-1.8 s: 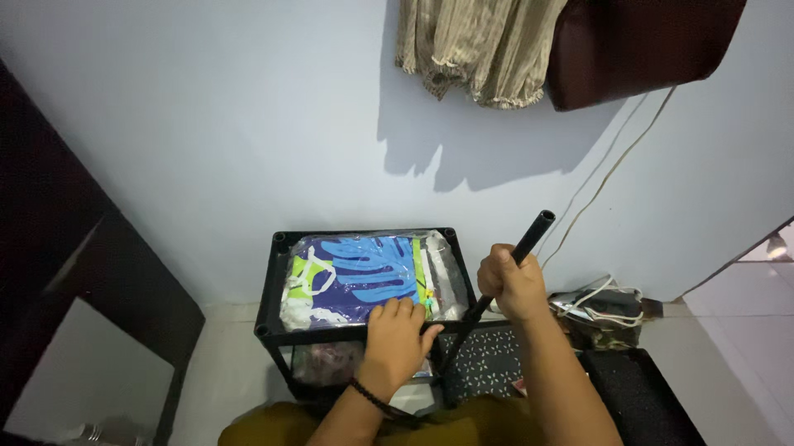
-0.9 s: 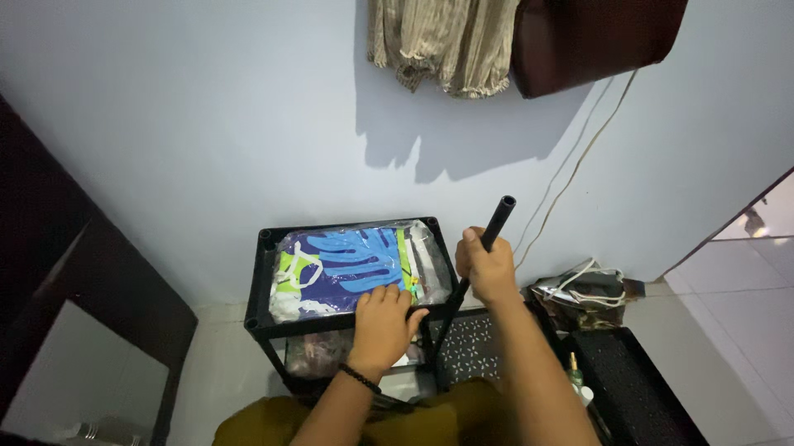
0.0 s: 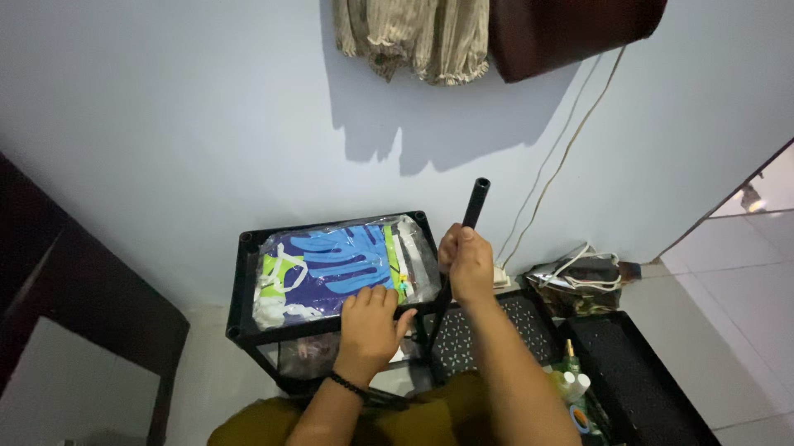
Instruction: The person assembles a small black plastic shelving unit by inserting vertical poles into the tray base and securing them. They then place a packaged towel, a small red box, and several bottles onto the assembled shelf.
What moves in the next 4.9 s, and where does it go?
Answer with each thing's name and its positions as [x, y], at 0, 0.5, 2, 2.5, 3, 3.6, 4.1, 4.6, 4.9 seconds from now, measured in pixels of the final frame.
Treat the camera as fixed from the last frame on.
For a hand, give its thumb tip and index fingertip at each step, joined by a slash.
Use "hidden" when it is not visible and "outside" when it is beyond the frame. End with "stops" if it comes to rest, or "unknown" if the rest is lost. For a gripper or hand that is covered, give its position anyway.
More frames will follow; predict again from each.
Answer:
black plastic pole: [464, 240] [464, 241] [485, 217] [482, 249] [484, 335] [489, 365] hidden hidden hidden
right hand: [470, 226]/[452, 252] [488, 222]/[471, 257] [515, 179]/[495, 229] [473, 241]/[471, 244] [497, 349]/[495, 332] [504, 369]/[497, 356] [552, 382]/[551, 374] [544, 428]/[554, 423] [550, 416]/[560, 409]

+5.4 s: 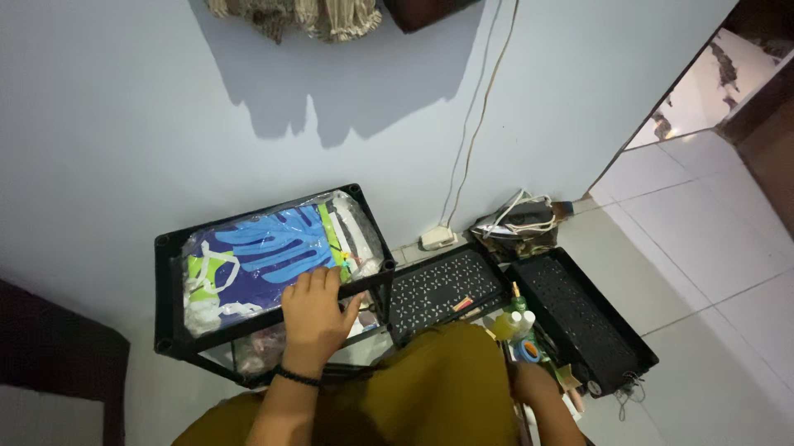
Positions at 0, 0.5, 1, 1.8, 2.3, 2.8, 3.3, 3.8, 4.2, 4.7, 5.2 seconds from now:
black shelving cart holding packaged towel: [274, 282] [278, 284] [273, 287] [216, 293] [214, 294] [216, 297] [209, 297] stops
black perforated shelf tray: [444, 292] [444, 292] [444, 292] [444, 292] [444, 292] [444, 292] [464, 289] [441, 288] [438, 287] [431, 286] [431, 286]
left hand: [360, 297]/[337, 267] [357, 302]/[339, 273] [348, 300]/[332, 285] [292, 306]/[274, 292] [295, 307]/[278, 292] [295, 306]/[281, 296] [328, 304]/[311, 277] [391, 343]/[390, 325] [389, 358]/[383, 336] [391, 358]/[387, 336] [390, 361]/[381, 345]
right hand: [513, 382]/[508, 381] [506, 389]/[506, 390] [514, 393]/[514, 394] [531, 379]/[531, 380] [537, 329]/[538, 322] [437, 307]/[439, 302] [417, 322]/[419, 318] [391, 323]/[388, 312] [412, 277]/[410, 271] [478, 269]/[484, 273] [434, 251]/[438, 246]

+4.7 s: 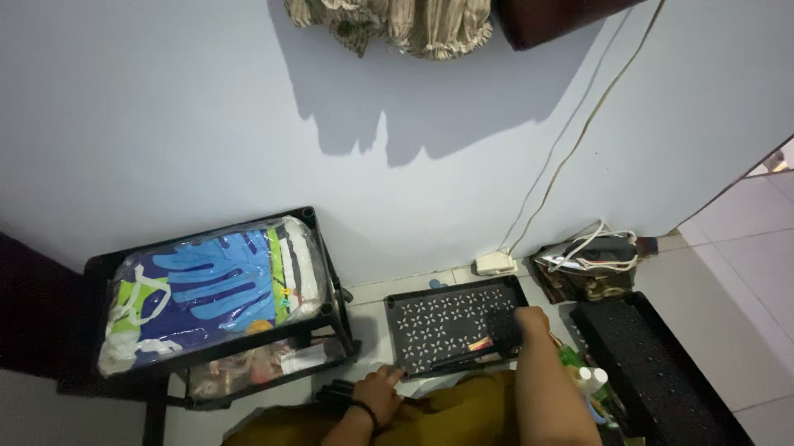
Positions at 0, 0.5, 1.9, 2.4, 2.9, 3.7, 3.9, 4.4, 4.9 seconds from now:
left hand: [401, 400]/[401, 371] [401, 400]/[395, 377] [398, 398]/[396, 375] [402, 395]/[397, 372] [397, 386]/[399, 369] [417, 373]/[422, 363] [412, 373]/[416, 361] [400, 380]/[395, 380] [395, 379]/[394, 375]
right hand: [518, 309]/[525, 313] [468, 281]/[474, 275] [439, 283]/[439, 279] [434, 282]/[435, 279] [427, 283]/[429, 275] [429, 273]/[428, 272] [439, 263]/[436, 269] [522, 365]/[526, 356] [488, 346]/[489, 342]

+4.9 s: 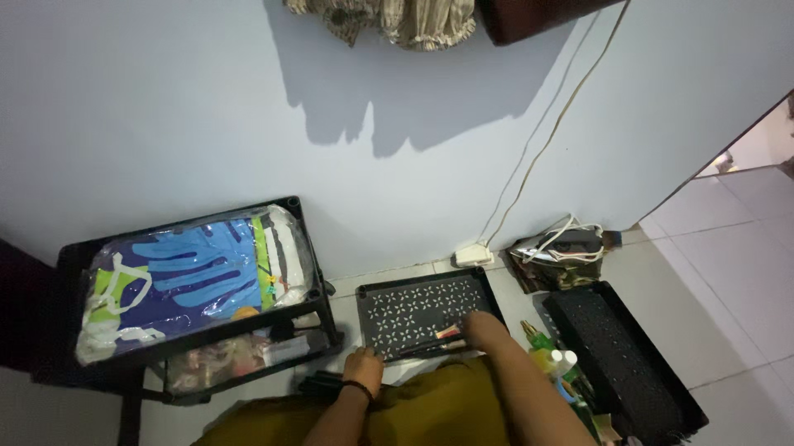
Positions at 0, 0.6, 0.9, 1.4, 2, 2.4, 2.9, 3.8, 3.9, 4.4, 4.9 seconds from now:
black plastic pole: [437, 346] [425, 332] [431, 324] [441, 294] [441, 294] [441, 294] [441, 294] [441, 294] [441, 294] [441, 294] [418, 289]
black perforated shelf tray: [429, 313] [429, 313] [428, 313] [428, 311] [430, 308] [430, 307] [426, 303] [414, 299] stops
white power strip with cord: [473, 255] [473, 255] [473, 255] [470, 249] [521, 262] [518, 273] [495, 275] [503, 268] stops
left hand: [378, 366]/[377, 363] [384, 364]/[378, 362] [386, 364]/[380, 363] [387, 365]/[382, 362] [386, 364]/[381, 364] [384, 362]/[383, 362] [375, 345]/[372, 331] [371, 344]/[359, 323] [369, 345]/[354, 324] [361, 347]/[354, 325] [360, 346]/[354, 337]
right hand: [467, 332]/[467, 329] [458, 339]/[457, 331] [453, 322]/[449, 311] [476, 242]/[480, 228] [523, 251]/[529, 239] [523, 267]/[531, 258] [482, 296]/[503, 260] [476, 306]/[473, 272] [476, 308]/[473, 275] [455, 313]/[454, 304] [449, 318]/[443, 310]

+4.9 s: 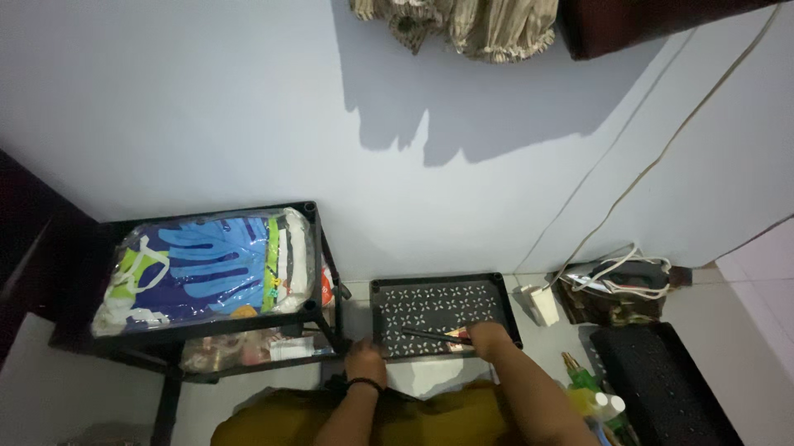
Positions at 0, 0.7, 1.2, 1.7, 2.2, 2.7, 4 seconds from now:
black plastic pole: [444, 337] [410, 338] [381, 335] [382, 340] [375, 342] [374, 336] [382, 337]
right hand: [476, 344]/[471, 334] [437, 331]/[438, 319] [411, 314]/[411, 311] [396, 332]/[397, 328] [372, 343]/[382, 321] [369, 337]/[377, 319] [373, 339]/[385, 322]

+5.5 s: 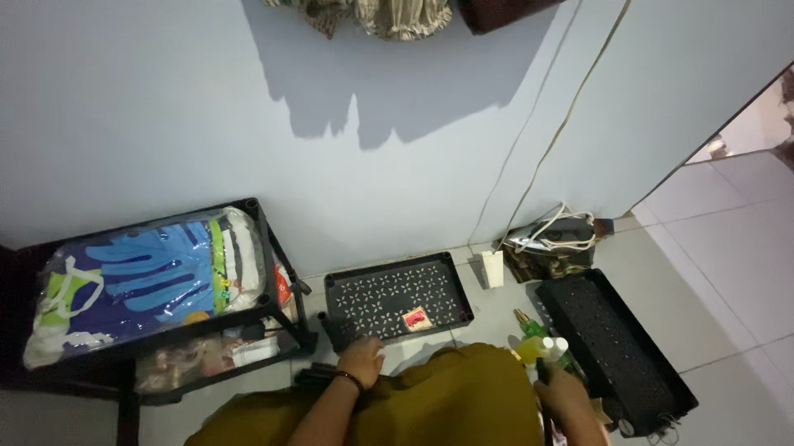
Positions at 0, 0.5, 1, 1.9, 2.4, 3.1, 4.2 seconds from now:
black plastic pole: [545, 396] [534, 307] [497, 299] [490, 297] stops
left hand: [383, 356]/[381, 347] [375, 345]/[379, 330] [374, 338]/[368, 327] [371, 353]/[372, 331] [372, 352]/[370, 331] stops
right hand: [535, 380]/[541, 362] [547, 308]/[560, 299] [505, 296]/[509, 288] [491, 293]/[496, 288] [489, 287]/[501, 281] [485, 288]/[491, 283] [520, 302]/[523, 290]

